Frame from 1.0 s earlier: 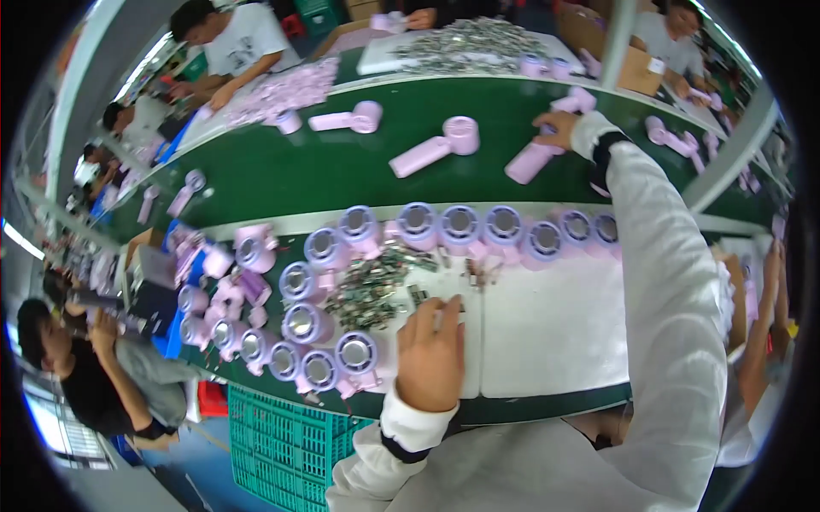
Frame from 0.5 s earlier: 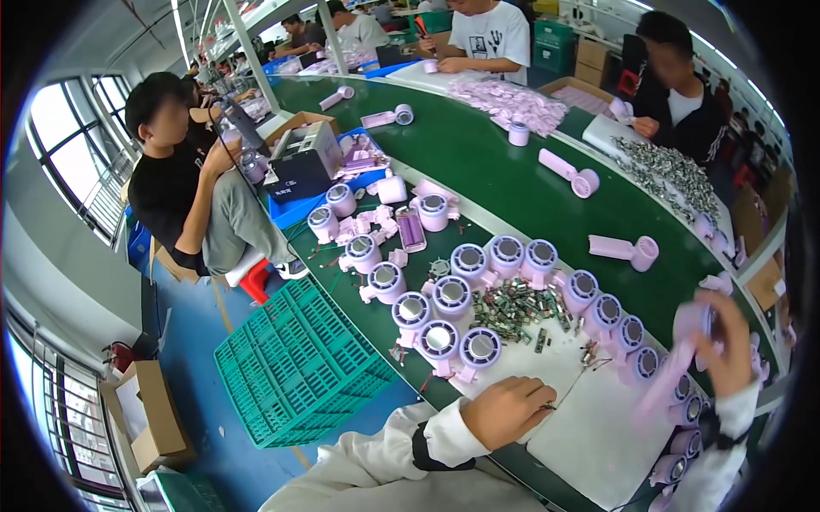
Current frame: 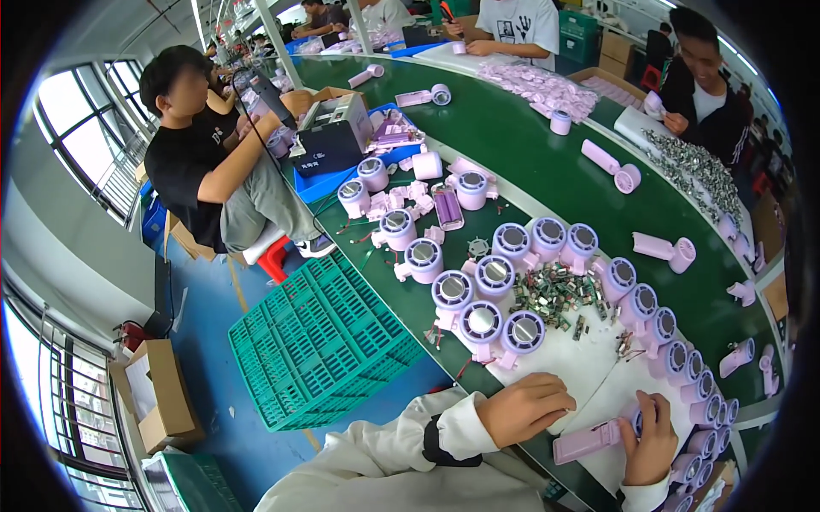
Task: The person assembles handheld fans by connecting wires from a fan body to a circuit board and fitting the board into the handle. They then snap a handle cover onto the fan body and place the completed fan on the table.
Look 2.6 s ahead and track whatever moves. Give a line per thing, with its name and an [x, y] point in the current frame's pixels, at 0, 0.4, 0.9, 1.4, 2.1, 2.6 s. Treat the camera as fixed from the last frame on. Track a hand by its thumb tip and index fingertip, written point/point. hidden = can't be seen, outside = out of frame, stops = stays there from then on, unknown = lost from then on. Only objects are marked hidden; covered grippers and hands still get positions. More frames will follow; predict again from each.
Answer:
small green circuit board: hidden hidden [550, 470] [550, 461] [573, 422] [566, 425]
left hand: [561, 414]/[572, 402] [547, 413]/[564, 398] [557, 476]/[570, 472] [552, 475]/[564, 469] [567, 436]/[583, 413] [565, 437]/[576, 418]
right hand: [622, 427]/[638, 402] [580, 454]/[595, 417] [595, 444]/[600, 434] [594, 432]/[602, 426] [584, 437]/[592, 432] [579, 445]/[582, 436]

